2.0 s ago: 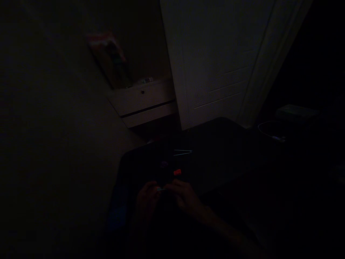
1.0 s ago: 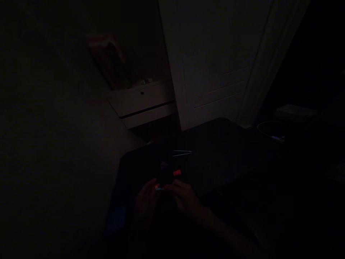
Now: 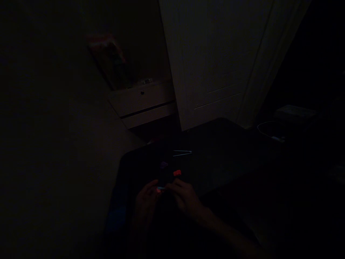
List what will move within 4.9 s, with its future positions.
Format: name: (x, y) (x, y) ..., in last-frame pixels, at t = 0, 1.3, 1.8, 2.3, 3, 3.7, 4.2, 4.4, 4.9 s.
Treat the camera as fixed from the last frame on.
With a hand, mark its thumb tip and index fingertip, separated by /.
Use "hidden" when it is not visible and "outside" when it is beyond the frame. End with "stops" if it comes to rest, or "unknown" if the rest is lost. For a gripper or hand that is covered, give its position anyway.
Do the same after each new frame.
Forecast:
left hand: (162, 190)/(157, 182) (160, 191)/(155, 185) (159, 188)/(154, 186) (158, 187)/(153, 185) (160, 188)/(157, 185) (163, 190)/(156, 187) (162, 190)/(156, 187) (161, 189)/(155, 186) (160, 188)/(153, 189)

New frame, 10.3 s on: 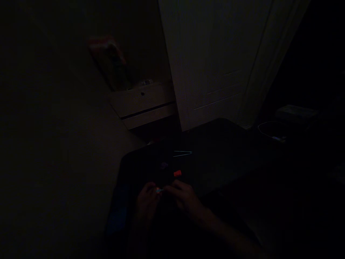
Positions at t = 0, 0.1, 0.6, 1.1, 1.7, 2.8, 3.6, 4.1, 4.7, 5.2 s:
left hand: (162, 190)/(153, 185) (161, 190)/(154, 186) (162, 189)/(157, 186) (159, 187)/(154, 187) (161, 190)/(157, 188) (159, 189)/(155, 185) (160, 190)/(156, 188) (162, 189)/(159, 187) stops

